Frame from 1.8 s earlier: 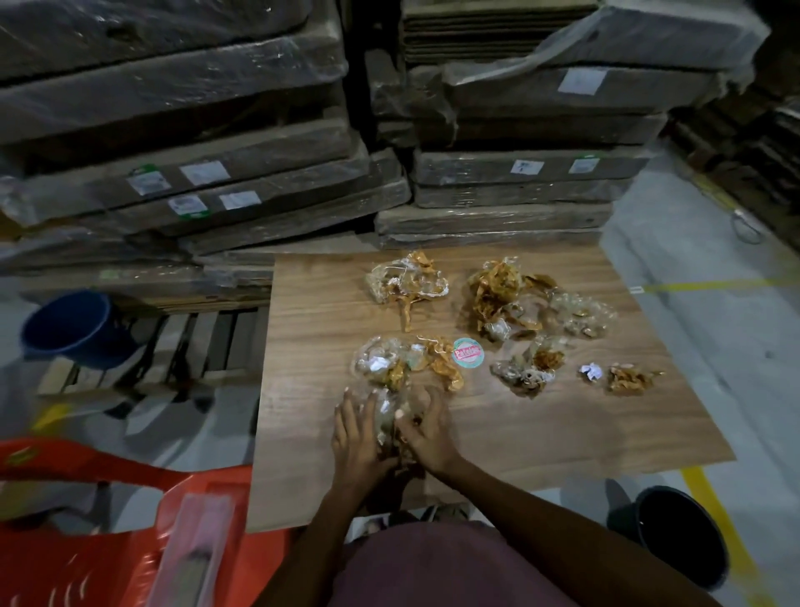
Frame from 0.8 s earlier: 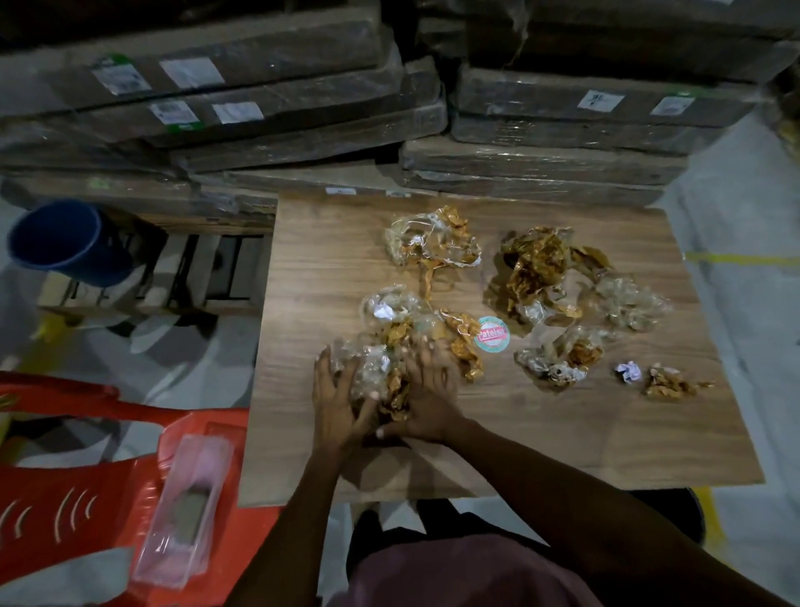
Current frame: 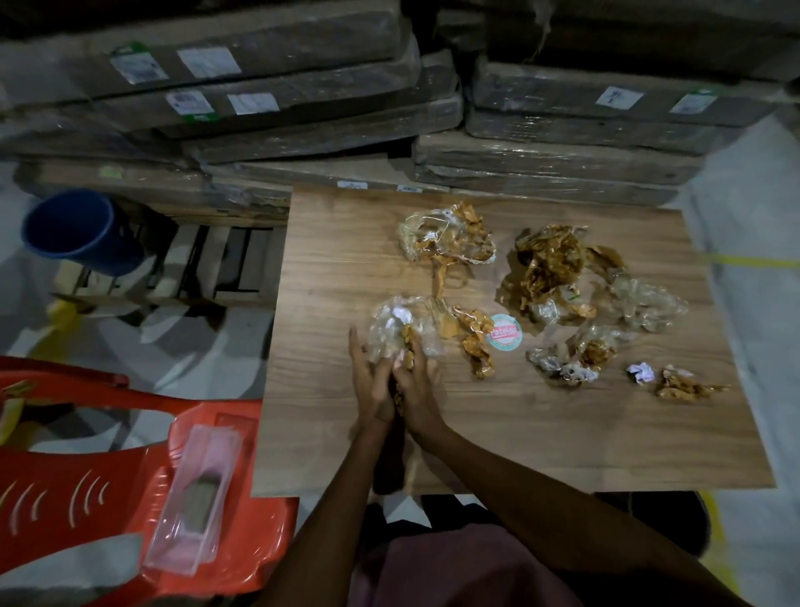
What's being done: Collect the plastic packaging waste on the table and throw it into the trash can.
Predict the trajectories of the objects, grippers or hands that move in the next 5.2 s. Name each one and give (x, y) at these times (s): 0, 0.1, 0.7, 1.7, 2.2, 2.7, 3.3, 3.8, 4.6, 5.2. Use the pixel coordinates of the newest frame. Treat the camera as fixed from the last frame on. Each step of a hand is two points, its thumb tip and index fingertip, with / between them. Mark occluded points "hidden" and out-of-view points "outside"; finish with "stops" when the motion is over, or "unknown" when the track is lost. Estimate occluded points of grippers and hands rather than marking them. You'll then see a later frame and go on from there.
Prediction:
crumpled clear plastic wad with tape: (400, 333) (403, 334) (400, 341) (759, 434) outside outside (706, 529) (662, 507) (640, 506) (640, 506)
left hand: (391, 355)/(359, 325) (390, 356)/(379, 332) (393, 360)/(389, 349) (768, 485)/(698, 404) outside outside (734, 525)/(722, 526) (676, 504)/(673, 500) outside (691, 441)/(706, 451)
right hand: (390, 360)/(402, 335) (403, 350)/(398, 346) (414, 351)/(423, 334) outside/(796, 441) outside outside (739, 550)/(708, 529) (696, 526)/(680, 530) outside (793, 421)/(772, 414)

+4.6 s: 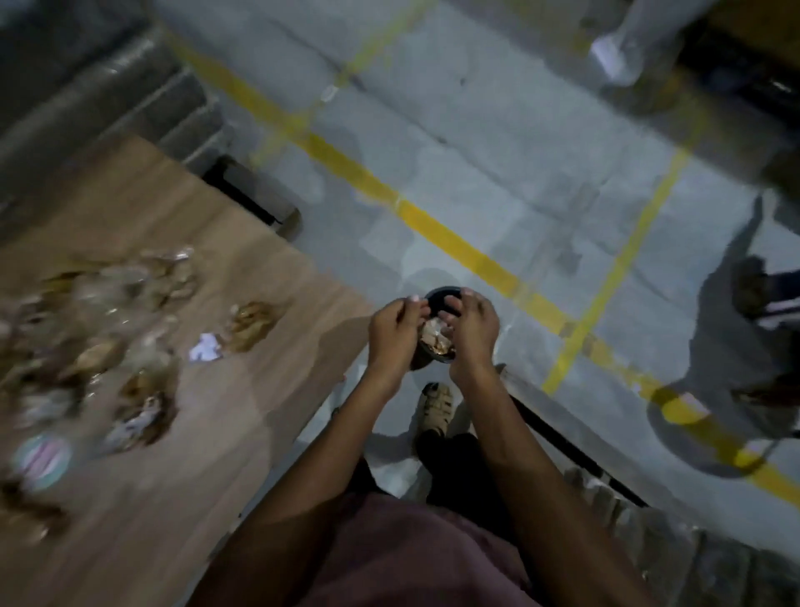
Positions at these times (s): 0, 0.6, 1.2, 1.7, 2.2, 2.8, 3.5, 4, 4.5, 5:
bunch of brown tape and plastic scraps: (28, 511) (28, 511) (28, 511) (0, 502) (28, 509) (91, 503) (47, 544) (83, 511) (54, 545) (78, 530)
crumpled clear plastic film: (140, 283) (140, 283) (140, 283) (140, 283) (140, 283) (140, 283) (97, 399) (111, 389) (43, 455) (58, 433)
left hand: (414, 296)/(429, 305) (144, 475)/(164, 468) outside outside outside outside outside outside/(8, 527) outside outside/(1, 505)
right hand: (464, 294)/(455, 294) (219, 347)/(210, 351) outside outside outside (65, 446)/(80, 398) outside (17, 497)/(22, 483) outside (48, 474)/(24, 456)

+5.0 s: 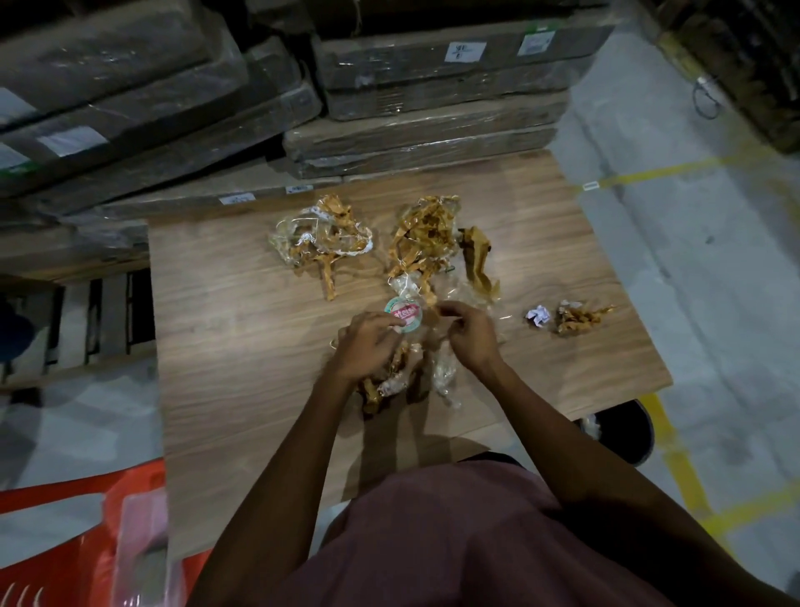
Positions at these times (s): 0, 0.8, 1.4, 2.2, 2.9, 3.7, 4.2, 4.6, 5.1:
bunch of brown tape and plastic scraps: (391, 373) (405, 389) (408, 391) (397, 372) (362, 365) (408, 320) (607, 312) (743, 380) outside
crumpled clear plastic film: (452, 307) (436, 324) (431, 347) (407, 353) hidden hidden hidden hidden hidden
brown tape strip: (476, 262) (476, 262) (482, 298) (434, 327) (387, 339) hidden hidden hidden hidden
left hand: (398, 328)/(404, 327) (401, 382)/(376, 349) (417, 421)/(375, 359) (412, 409)/(361, 350) (377, 391)/(352, 342) (389, 328)/(395, 302) (602, 336)/(602, 326) (752, 411)/(756, 400) outside
right hand: (451, 329)/(439, 308) (446, 349)/(444, 339) (467, 329)/(469, 317) (402, 412)/(422, 362) (372, 360)/(364, 353) (433, 324)/(421, 312) (642, 344)/(640, 327) outside/(784, 396) outside

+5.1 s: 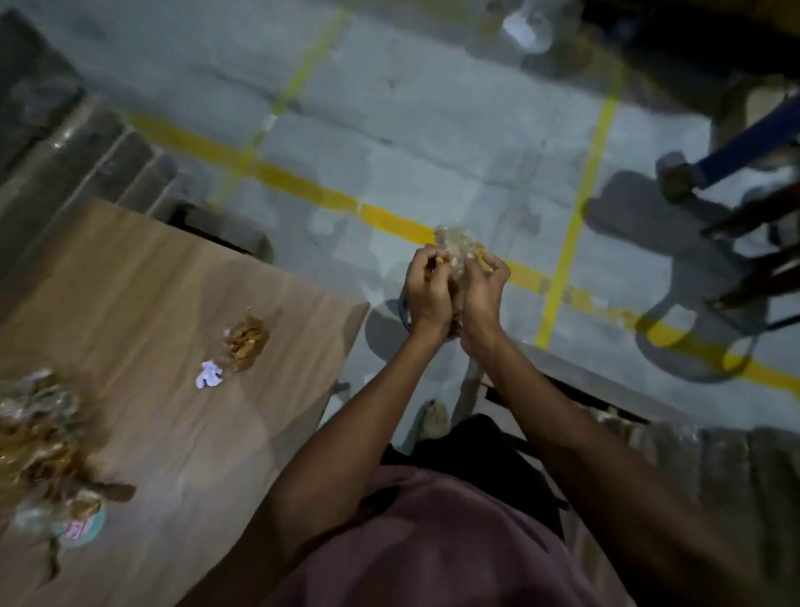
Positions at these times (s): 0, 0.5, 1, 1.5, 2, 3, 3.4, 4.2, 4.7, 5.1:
bunch of brown tape and plastic scraps: (455, 260) (453, 280) (439, 305) stops
small crumpled brown tape: (245, 342) (245, 342) (245, 342) (245, 342) (245, 342) (245, 342) (245, 342) (149, 414) (107, 442) (68, 497)
small white paper ball: (209, 374) (209, 374) (209, 374) (209, 374) (209, 374) (209, 374) (209, 374) (117, 422) (81, 449) (92, 449)
left hand: (444, 270)/(448, 262) (457, 276)/(437, 274) (434, 293)/(432, 295) (431, 303)/(426, 296) (446, 295)/(444, 286) (347, 312)/(351, 303) (223, 425)/(222, 416) (98, 569)/(98, 559) (89, 605)/(88, 592) outside
right hand: (469, 264)/(481, 262) (468, 273)/(464, 271) (462, 282)/(451, 295) (460, 287)/(454, 284) (480, 283)/(469, 287) (384, 288)/(377, 285) (263, 354)/(256, 347) (146, 454)/(143, 418) (112, 452)/(105, 430) (43, 525)/(38, 524)

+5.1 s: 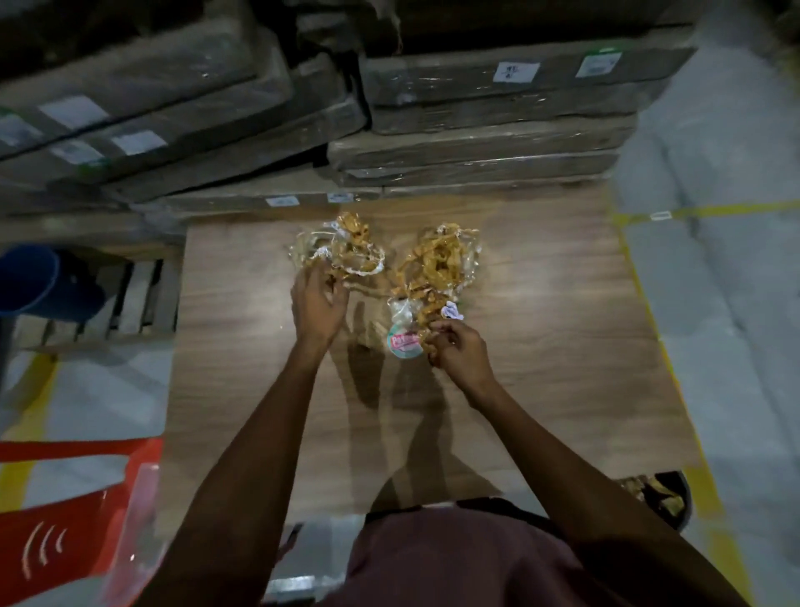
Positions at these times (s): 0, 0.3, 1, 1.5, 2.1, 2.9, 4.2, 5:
tangle of tape, plastic and white string: (340, 250) (353, 254) (377, 332) (373, 323) (362, 347) (774, 489) (748, 513) (646, 489)
left hand: (345, 289)/(329, 270) (346, 216)/(322, 193) (365, 334)/(355, 300) (366, 342)/(360, 315) (360, 365)/(355, 326) outside/(778, 442) (766, 523)/(754, 502) (630, 487)/(658, 486)
right hand: (433, 337)/(428, 331) (397, 302)/(406, 289) (394, 331)/(413, 326) (373, 330)/(367, 327) (363, 349)/(386, 312) outside (784, 524)/(770, 518) (657, 498)/(660, 495)

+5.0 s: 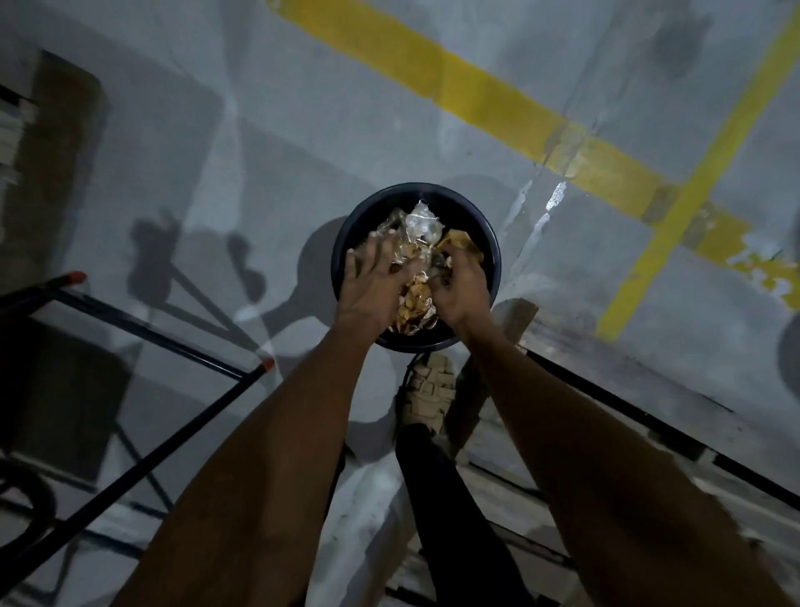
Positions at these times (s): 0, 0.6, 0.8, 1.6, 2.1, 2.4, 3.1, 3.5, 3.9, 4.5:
tangle of tape, plastic and white string: (416, 269) (405, 300) (405, 300) (405, 300) (405, 300) (405, 300) (405, 300) hidden hidden hidden
left hand: (394, 294)/(421, 249) (337, 282)/(376, 201) (37, 514)/(168, 364) unknown
right hand: (430, 272)/(440, 252) (417, 268)/(424, 232) (323, 340)/(334, 270) unknown

